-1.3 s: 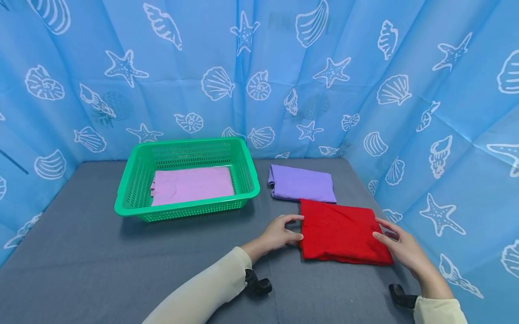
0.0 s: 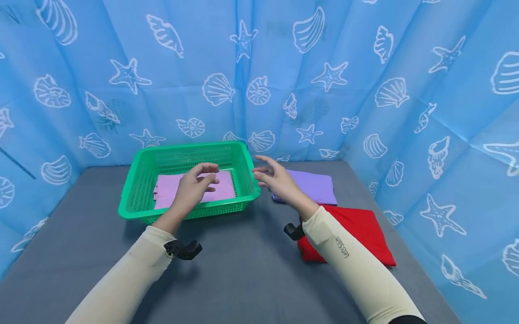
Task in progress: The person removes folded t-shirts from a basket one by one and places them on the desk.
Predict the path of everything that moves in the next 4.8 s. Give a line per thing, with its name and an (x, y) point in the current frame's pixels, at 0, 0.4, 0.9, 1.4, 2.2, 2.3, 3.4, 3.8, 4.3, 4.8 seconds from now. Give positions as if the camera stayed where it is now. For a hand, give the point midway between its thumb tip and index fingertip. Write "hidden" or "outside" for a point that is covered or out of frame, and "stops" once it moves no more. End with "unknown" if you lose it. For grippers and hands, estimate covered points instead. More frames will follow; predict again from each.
folded pink t-shirt: (197, 190) (197, 190) (197, 190) (197, 190) (193, 188) (193, 188) (192, 185) (191, 181) (191, 177) (191, 174)
left hand: (222, 171) (198, 171) (184, 174) (175, 177) (179, 186) (180, 187) (175, 183) (173, 178) (172, 173) (171, 171)
right hand: (259, 165) (235, 163) (227, 167) (225, 174) (225, 183) (225, 184) (222, 181) (224, 176) (224, 171) (227, 168)

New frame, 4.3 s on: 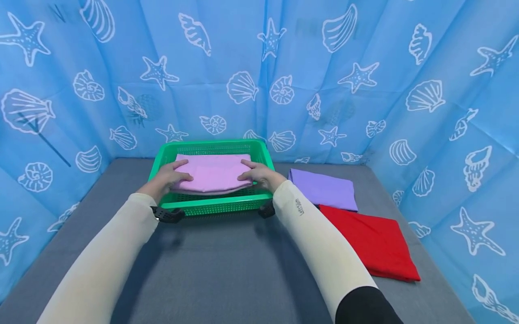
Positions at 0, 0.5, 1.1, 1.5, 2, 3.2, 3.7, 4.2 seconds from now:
folded pink t-shirt: (212, 174) (212, 171) (219, 169) (226, 170) (238, 175) (255, 196) (261, 202) (268, 209)
left hand: (194, 169) (193, 167) (196, 166) (205, 167) (215, 170) (230, 189) (236, 196) (243, 203)
right hand: (244, 169) (247, 167) (254, 165) (263, 167) (277, 174) (295, 195) (303, 203) (310, 212)

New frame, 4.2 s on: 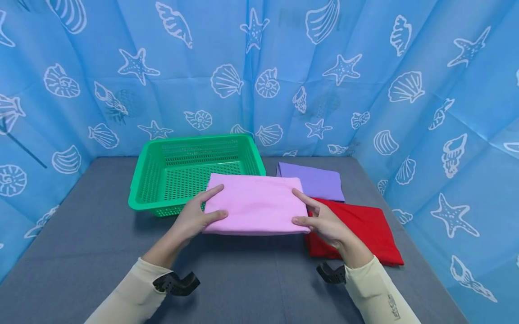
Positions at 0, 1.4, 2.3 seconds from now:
folded pink t-shirt: (255, 204) (279, 226) (273, 233)
left hand: (231, 198) (253, 220) (249, 228)
right hand: (298, 205) (320, 229) (313, 234)

